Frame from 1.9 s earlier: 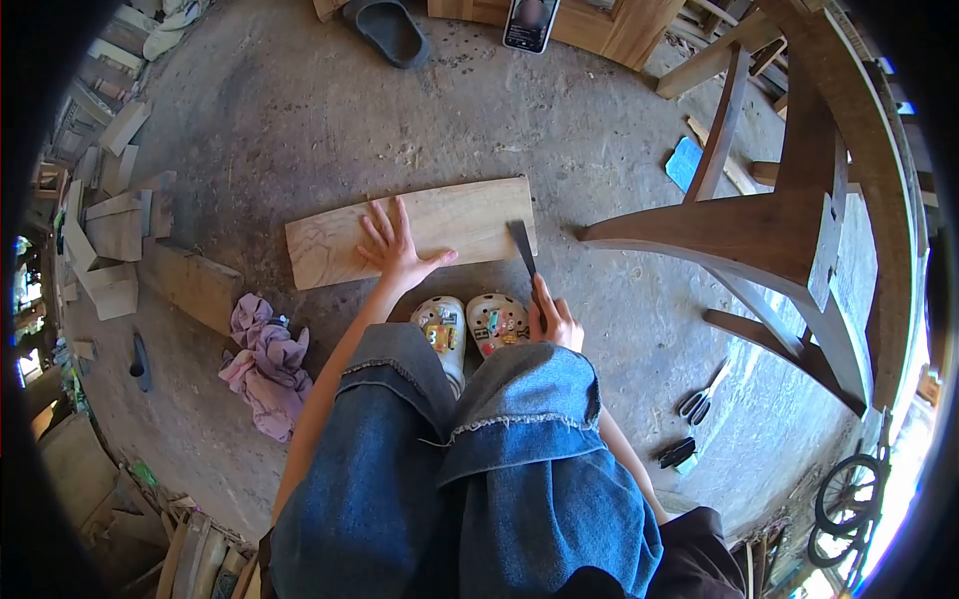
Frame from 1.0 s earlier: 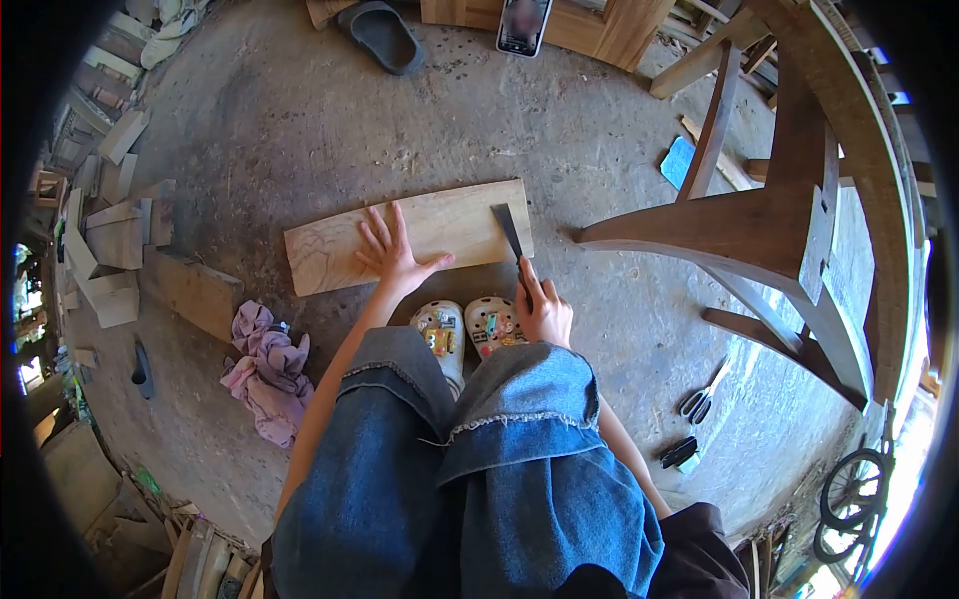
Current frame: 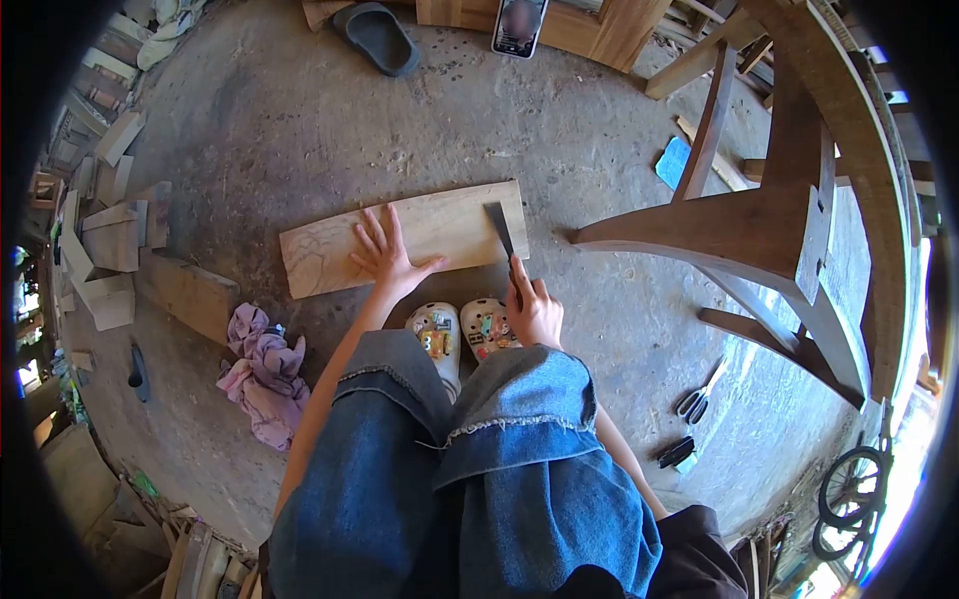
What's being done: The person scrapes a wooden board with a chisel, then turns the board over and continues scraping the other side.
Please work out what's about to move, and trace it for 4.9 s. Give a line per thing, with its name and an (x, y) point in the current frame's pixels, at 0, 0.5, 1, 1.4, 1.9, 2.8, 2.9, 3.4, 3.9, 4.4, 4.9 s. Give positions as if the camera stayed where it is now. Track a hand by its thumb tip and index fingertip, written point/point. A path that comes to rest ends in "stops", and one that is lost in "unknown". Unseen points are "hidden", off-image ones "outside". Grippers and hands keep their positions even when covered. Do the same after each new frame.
dark flat-bladed scraper chisel: (509, 250) (507, 247) (501, 229) (511, 246) (510, 259) (496, 237) (500, 249) (496, 247) (487, 230) (487, 230) (503, 246)
right hand: (512, 286)/(515, 256) (512, 283)/(515, 250) (508, 265)/(510, 235) (517, 284)/(520, 252) (517, 298)/(518, 265) (507, 276)/(506, 246) (509, 284)/(509, 254) (504, 283)/(504, 251) (495, 265)/(495, 234) (496, 266)/(495, 234) (509, 283)/(510, 252)

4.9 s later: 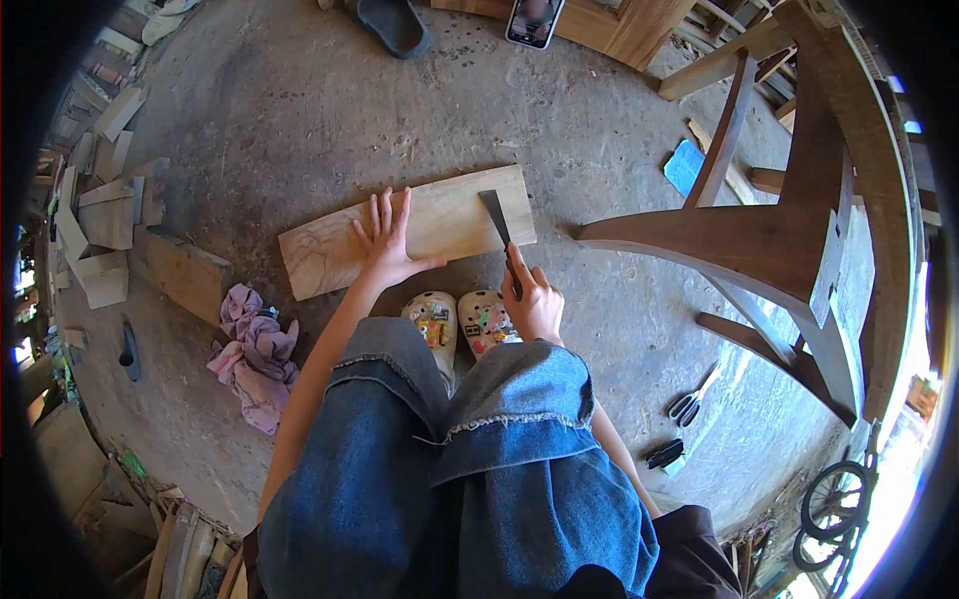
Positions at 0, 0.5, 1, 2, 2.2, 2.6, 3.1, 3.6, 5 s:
dark flat-bladed scraper chisel: (506, 238) (502, 227) (498, 214) (509, 238) (505, 217) (506, 216) (502, 217) (505, 234) (501, 214)
right hand: (510, 276)/(513, 245) (506, 265)/(510, 232) (502, 251)/(505, 219) (512, 272)/(516, 241) (509, 257)/(514, 226) (509, 251)/(515, 219) (506, 252)/(512, 220) (510, 271)/(514, 239) (502, 249)/(508, 216)

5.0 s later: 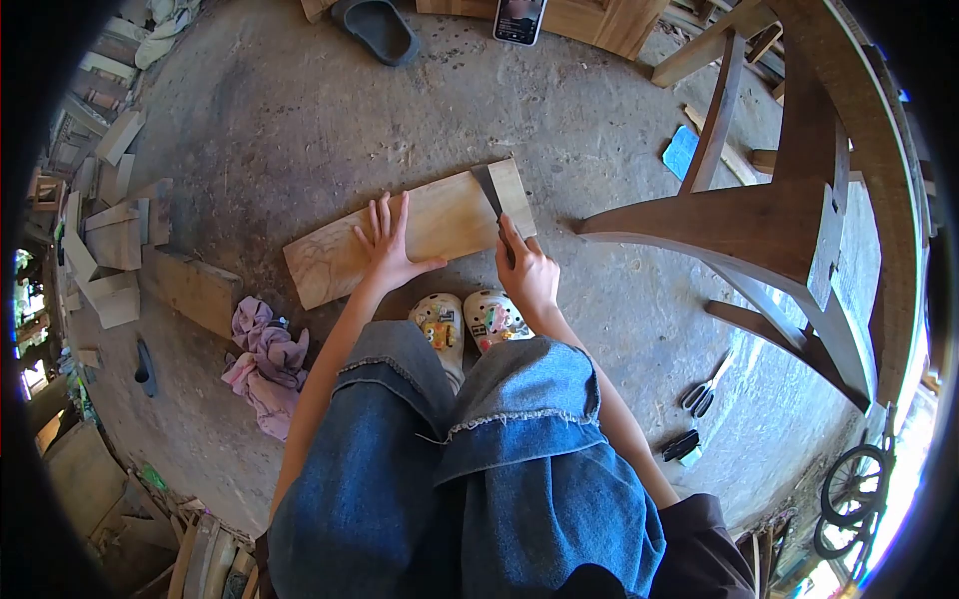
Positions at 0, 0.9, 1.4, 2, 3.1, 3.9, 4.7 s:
dark flat-bladed scraper chisel: (499, 213) (497, 228) (490, 211) (511, 231) (509, 226) (528, 256) (531, 262)
light wooden board: hidden hidden hidden hidden (405, 228) (413, 251) hidden
right hand: (503, 248)/(506, 215) (505, 262)/(507, 231) (497, 245)/(497, 214) (516, 265)/(519, 235) (516, 261)/(519, 231) (533, 292)/(538, 262) (535, 300)/(539, 267)

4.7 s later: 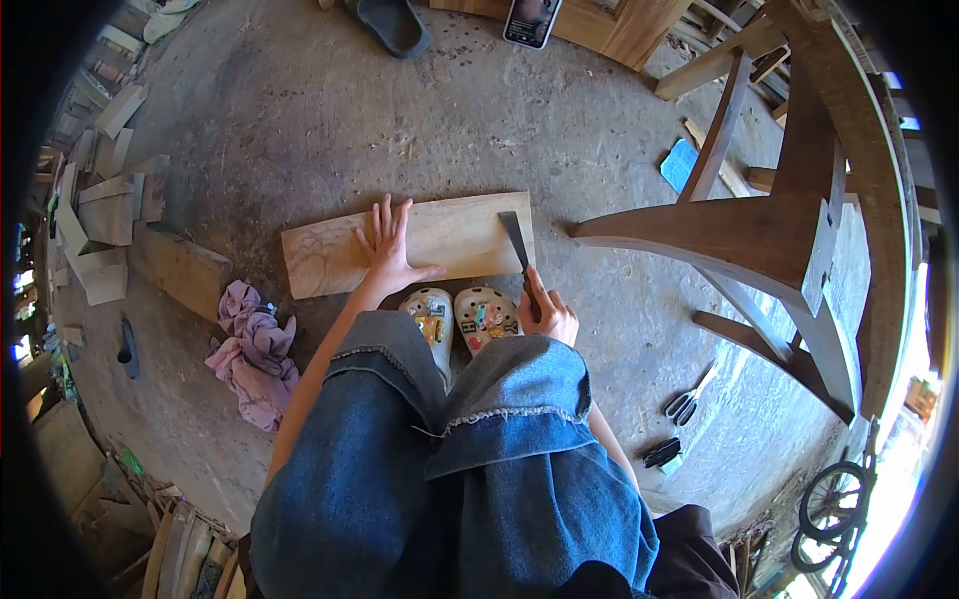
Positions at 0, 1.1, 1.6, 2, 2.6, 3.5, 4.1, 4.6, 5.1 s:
dark flat-bladed scraper chisel: (524, 262) (524, 255) (520, 241) (517, 245) (516, 237) (516, 245) (510, 253) stops
right hand: (526, 299)/(533, 267) (528, 290)/(532, 259) (523, 276)/(528, 246) (521, 282)/(526, 250) (518, 272)/(523, 240) (519, 280)/(523, 250) (514, 290)/(518, 259) stops

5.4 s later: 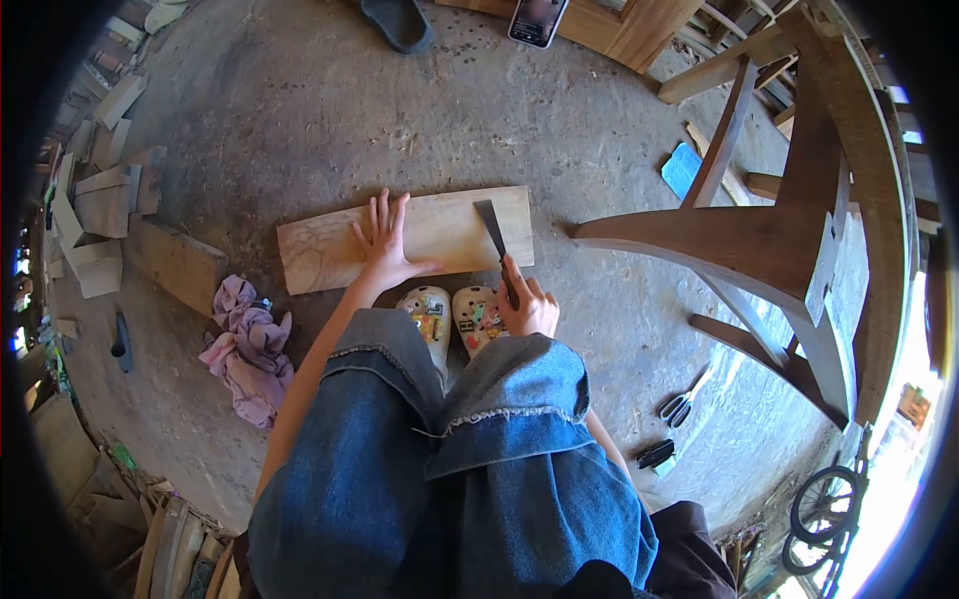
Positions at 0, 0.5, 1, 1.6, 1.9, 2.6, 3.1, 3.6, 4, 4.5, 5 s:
dark flat-bladed scraper chisel: (502, 250) (496, 238) (494, 246) (487, 236) (518, 258) (535, 257) (535, 250) (532, 246) (532, 248) (533, 261) (535, 251)
right hand: (505, 287)/(510, 255) (500, 275)/(505, 242) (500, 286)/(504, 252) (495, 274)/(496, 241) (520, 295)/(525, 262) (534, 290)/(543, 261) (535, 286)/(543, 256) (533, 281)/(541, 251) (533, 281)/(541, 251) (532, 296)/(541, 265) (533, 283)/(541, 255)

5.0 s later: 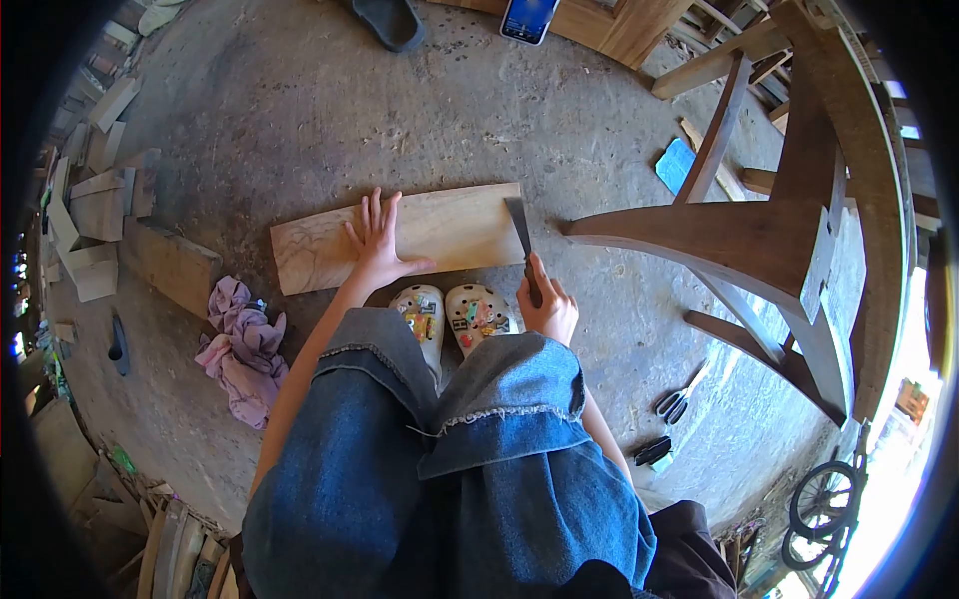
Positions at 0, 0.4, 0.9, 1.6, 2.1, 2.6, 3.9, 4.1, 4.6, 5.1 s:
dark flat-bladed scraper chisel: (527, 249) (527, 257) (526, 251) (519, 253) (513, 255) (507, 256) (507, 267) (504, 260) (500, 226) (498, 214)
right hand: (527, 281)/(534, 252) (527, 292)/(536, 264) (526, 287)/(535, 258) (521, 286)/(528, 256) (516, 289)/(523, 258) (510, 292)/(517, 263) (509, 301)/(516, 271) (510, 297)/(516, 267) (504, 264)/(509, 235) (500, 251)/(507, 221)

